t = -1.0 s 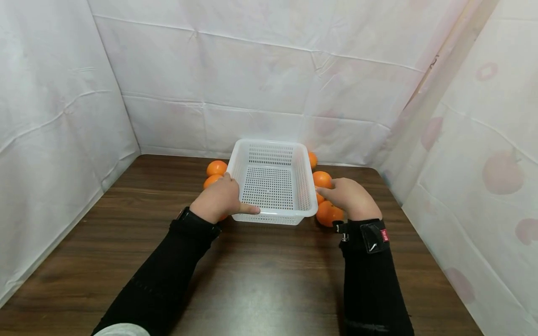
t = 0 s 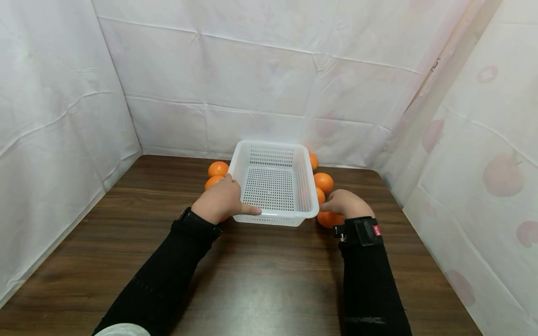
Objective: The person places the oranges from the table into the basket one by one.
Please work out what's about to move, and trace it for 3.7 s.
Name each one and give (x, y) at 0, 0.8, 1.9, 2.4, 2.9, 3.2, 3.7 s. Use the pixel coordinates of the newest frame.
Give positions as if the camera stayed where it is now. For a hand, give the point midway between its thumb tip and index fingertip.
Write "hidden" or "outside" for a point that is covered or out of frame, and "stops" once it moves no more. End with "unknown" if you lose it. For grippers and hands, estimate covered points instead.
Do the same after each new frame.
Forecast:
orange: (330, 216) (329, 215) (330, 215) (330, 214) (333, 208) (336, 202) (339, 196)
right hand: (327, 212) (322, 215) (324, 217) (326, 216) (329, 211) (334, 206) (337, 198)

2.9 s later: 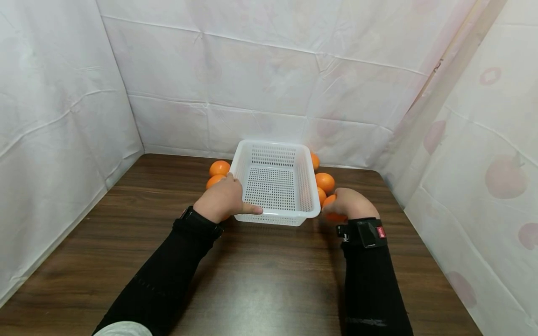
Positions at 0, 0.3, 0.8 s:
orange: (335, 208) (337, 202) (340, 196)
right hand: (331, 211) (335, 206) (338, 199)

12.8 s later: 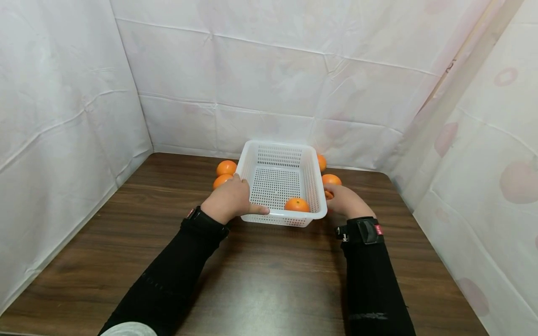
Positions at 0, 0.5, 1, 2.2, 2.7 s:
orange: (328, 199) (330, 211) (331, 212) (332, 209) (336, 199)
right hand: (318, 198) (324, 200) (325, 199) (318, 208) (330, 199)

